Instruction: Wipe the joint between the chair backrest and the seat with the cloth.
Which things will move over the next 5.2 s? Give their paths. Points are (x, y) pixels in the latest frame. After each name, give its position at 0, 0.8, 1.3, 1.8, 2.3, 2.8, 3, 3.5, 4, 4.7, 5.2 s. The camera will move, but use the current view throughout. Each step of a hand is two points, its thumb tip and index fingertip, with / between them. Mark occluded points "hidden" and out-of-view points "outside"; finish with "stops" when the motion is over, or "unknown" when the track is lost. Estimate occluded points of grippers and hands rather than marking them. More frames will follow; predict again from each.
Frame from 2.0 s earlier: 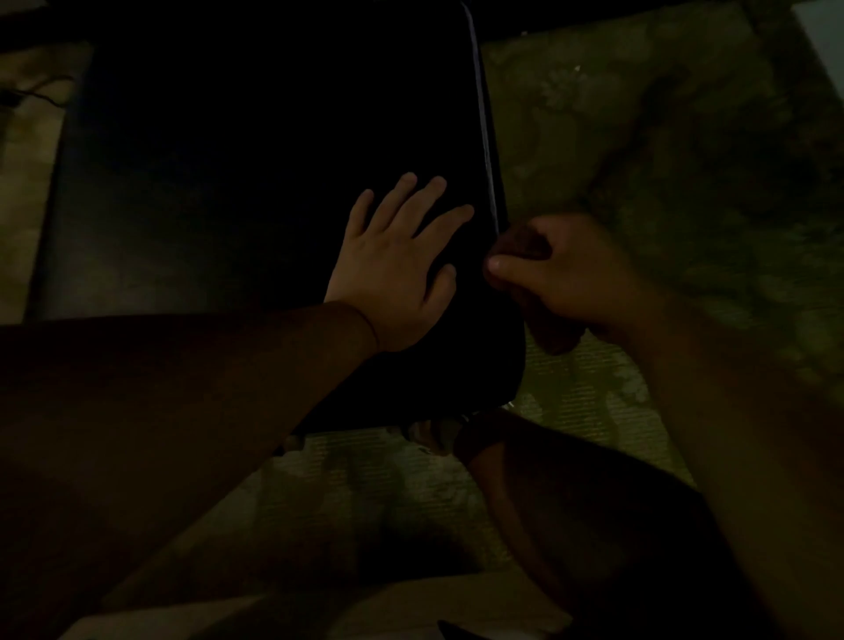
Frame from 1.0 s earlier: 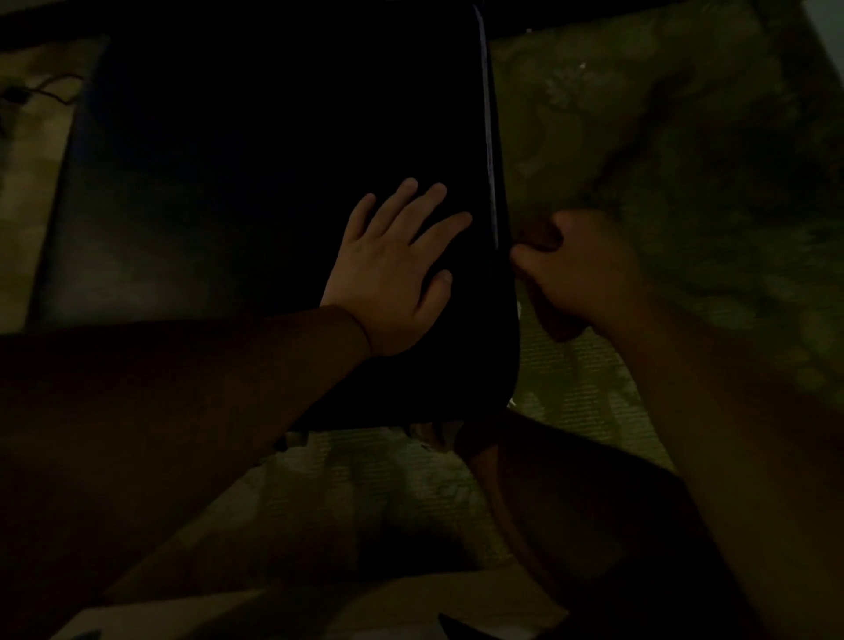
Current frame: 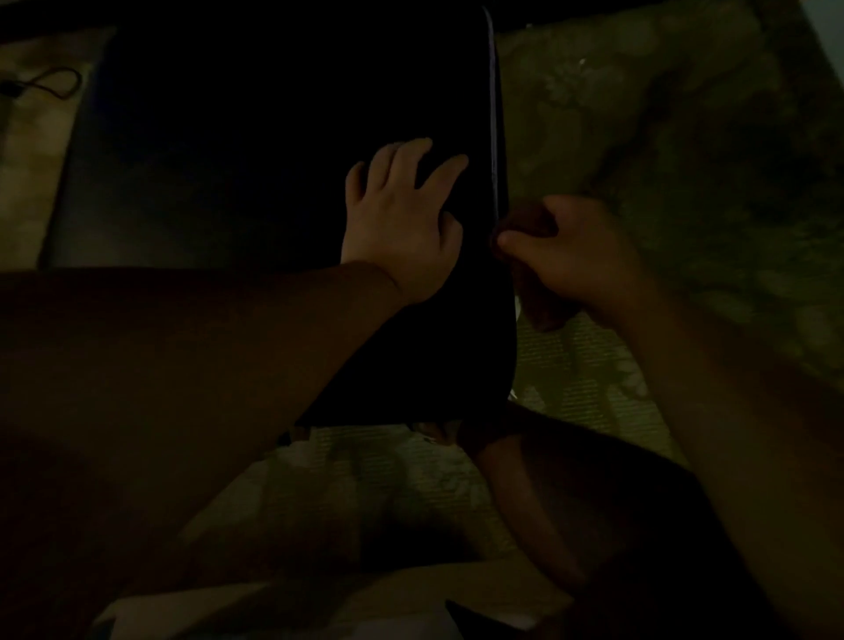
dark red cloth: (533, 267) (530, 274) (523, 281) (517, 289) (505, 290) (508, 282) (509, 280) (517, 274) (506, 265) (550, 307) (534, 318)
black leather swivel chair: (287, 198) (284, 203) (282, 207) (280, 215) (284, 218) (282, 215) (280, 216) (282, 214) (281, 212) (235, 290) (235, 287)
left hand: (448, 215)/(451, 158) (444, 218)/(450, 164) (434, 233)/(445, 178) (427, 243)/(441, 189) (427, 247)/(439, 195) (424, 245)/(437, 194) (425, 249)/(437, 196) (424, 249)/(438, 193) (429, 249)/(440, 195) (429, 321)/(442, 261) (429, 317)/(440, 257)
right hand: (497, 233)/(511, 233) (499, 243)/(507, 249) (495, 250)/(507, 262) (495, 249)/(505, 260) (480, 255)/(487, 262) (490, 239)/(504, 254) (485, 233)/(497, 248) (498, 230)/(512, 247) (477, 223)/(490, 233) (527, 257)/(524, 279) (493, 275)/(511, 271)

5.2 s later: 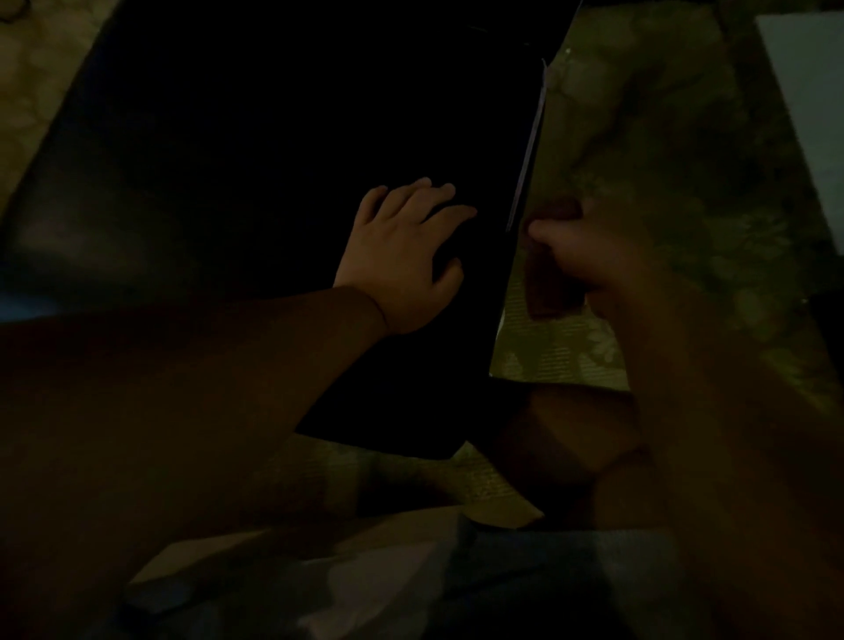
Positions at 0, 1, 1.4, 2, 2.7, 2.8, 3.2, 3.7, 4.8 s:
dark red cloth: (553, 261) (527, 264) (518, 260) (521, 265) (524, 264) (521, 265) (526, 269) stops
black leather swivel chair: (293, 209) (305, 193) (303, 192) (303, 198) stops
left hand: (458, 257)/(466, 205) (466, 233)/(471, 176) (465, 234)/(470, 177) (461, 238)/(469, 182) (455, 219)/(457, 187) (455, 202)/(459, 176) (466, 203)/(472, 155) (463, 207)/(470, 158) (462, 217)/(471, 168)
right hand: (519, 221)/(534, 219) (508, 227)/(512, 230) (503, 219)/(506, 222) (508, 222)/(511, 228) (514, 220)/(520, 228) (511, 224)/(516, 233) (520, 226)/(524, 237) (515, 223)/(518, 230) (518, 227)/(524, 237)

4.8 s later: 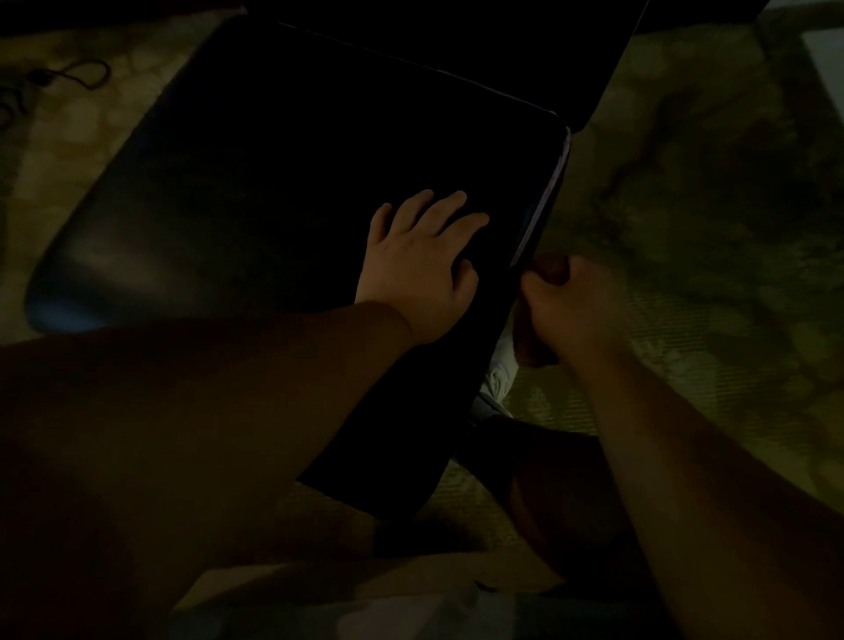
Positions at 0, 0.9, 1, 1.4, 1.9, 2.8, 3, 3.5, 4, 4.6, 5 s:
dark red cloth: (534, 313) (533, 303) (538, 304) (527, 298) (539, 308) (543, 305) (531, 299) (541, 301) (537, 301) (533, 296) (540, 306)
left hand: (467, 260)/(478, 210) (465, 259)/(476, 213) (463, 261)/(475, 213) (464, 265)/(476, 216) (460, 270)/(473, 223) (455, 275)/(470, 227) (455, 275)/(469, 229) (482, 252)/(486, 204) (485, 260)/(491, 202) (477, 257)/(478, 187) (482, 254)/(483, 190)
right hand: (527, 268)/(532, 279) (517, 259)/(525, 268) (524, 260)/(534, 266) (515, 254)/(525, 256) (526, 262)/(533, 267) (530, 263)/(537, 267) (514, 257)/(521, 259) (534, 261)/(544, 275) (530, 260)/(537, 268) (524, 254)/(528, 254) (529, 265)/(534, 269)

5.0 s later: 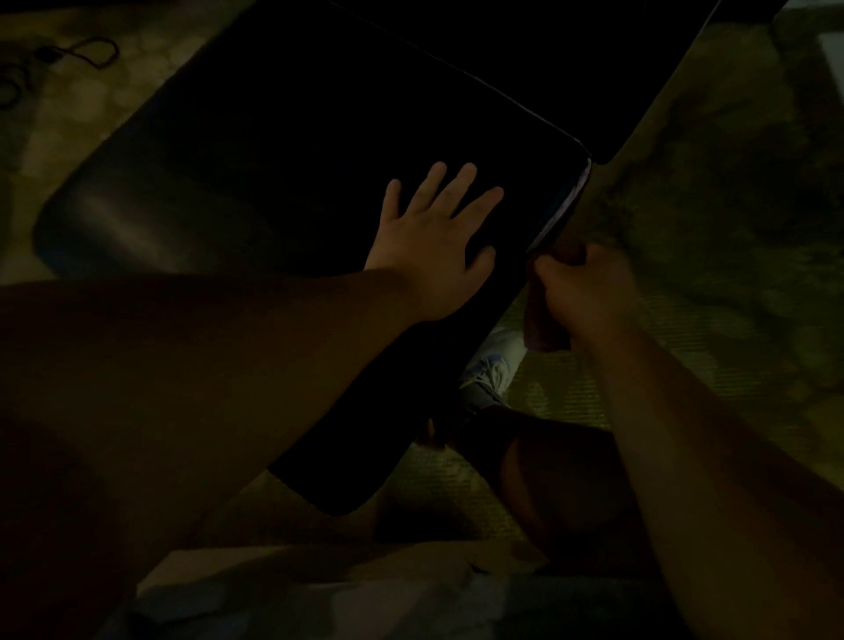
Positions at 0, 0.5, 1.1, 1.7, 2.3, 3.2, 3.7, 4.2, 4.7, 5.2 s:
left hand: (490, 244)/(493, 180) (486, 248)/(491, 185) (486, 248)/(491, 186) (484, 253)/(490, 191) (505, 259)/(514, 195) (502, 265)/(511, 201) (501, 267)/(512, 204) (500, 268)/(511, 204) (500, 267)/(512, 203) (510, 261)/(513, 198)
right hand: (537, 257)/(541, 262) (530, 246)/(534, 248) (545, 246)/(552, 249) (549, 255)/(557, 264) (543, 246)/(548, 258) (550, 256)/(556, 269) (563, 248)/(569, 256) (557, 257)/(563, 268) (567, 244)/(572, 258) (560, 239)/(566, 254)

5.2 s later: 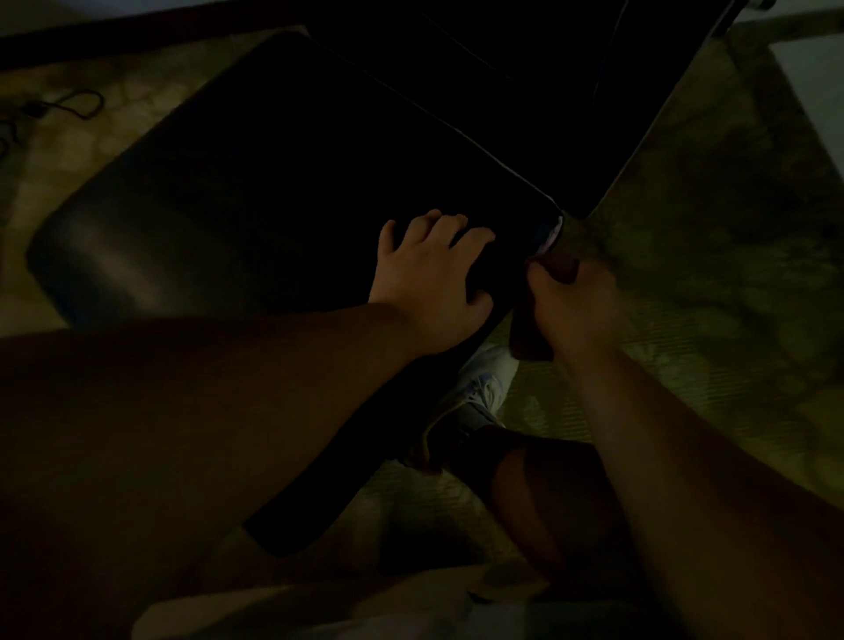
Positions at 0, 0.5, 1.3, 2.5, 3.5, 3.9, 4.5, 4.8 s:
dark red cloth: (534, 309) (546, 310) (543, 301) (551, 283) (581, 278) (595, 277) (580, 258) (580, 246)
black leather swivel chair: (298, 272) (294, 271) (293, 270) (282, 267) (275, 265) (277, 264) stops
left hand: (486, 285)/(485, 224) (488, 270)/(494, 213) (486, 274)/(492, 219) (487, 277)/(492, 219) (489, 271)/(492, 216) stops
right hand: (533, 260)/(541, 273) (550, 266)/(554, 275) (536, 252)/(545, 255) (534, 241)/(554, 240) (552, 240)/(562, 236) (560, 241)/(580, 231) (560, 210)/(572, 211) (567, 199)/(574, 205)

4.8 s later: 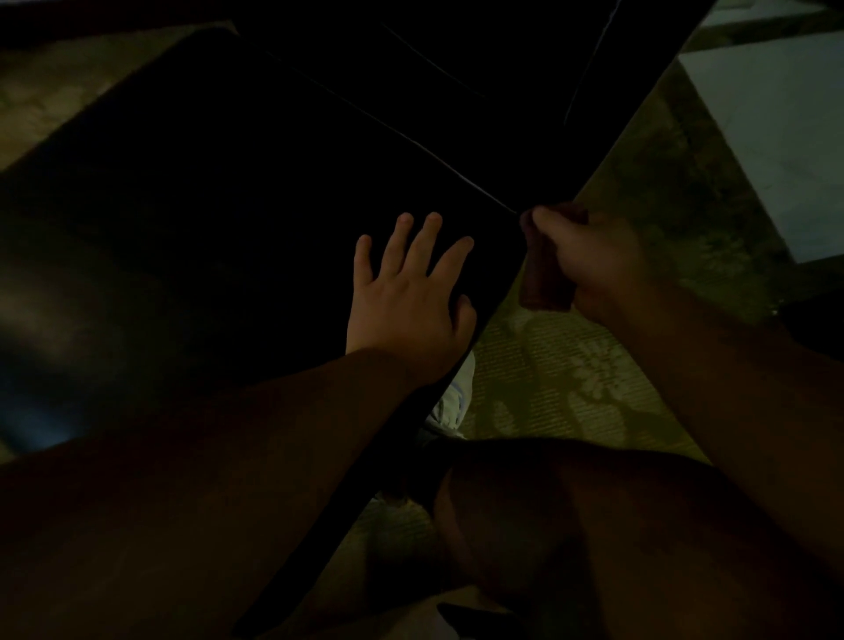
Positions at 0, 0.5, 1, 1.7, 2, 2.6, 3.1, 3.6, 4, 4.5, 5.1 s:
dark red cloth: (547, 260) (547, 269) (534, 279) (562, 292) (566, 269) (552, 257) (557, 260) (553, 257) (547, 256) (549, 264) (543, 258)
black leather swivel chair: (224, 298) (217, 304) (206, 321) (217, 364) (229, 347) (233, 329) stops
left hand: (465, 292)/(460, 233) (464, 290)/(459, 231) (472, 288)/(462, 227) (498, 308)/(486, 247) (494, 304)/(496, 234) (493, 305)/(493, 237) (492, 308)/(492, 240) (492, 308)/(491, 242) (492, 307)/(493, 240) (467, 306)/(481, 242) (463, 303)/(479, 242)
right hand: (531, 213)/(537, 218) (529, 225)/(536, 225) (526, 237)/(540, 227) (529, 251)/(546, 252) (547, 230)/(552, 229) (540, 219)/(547, 221) (535, 223)/(537, 225) (532, 219)/(543, 228) (527, 223)/(530, 229) (534, 231)/(533, 231) (536, 234)/(545, 198)

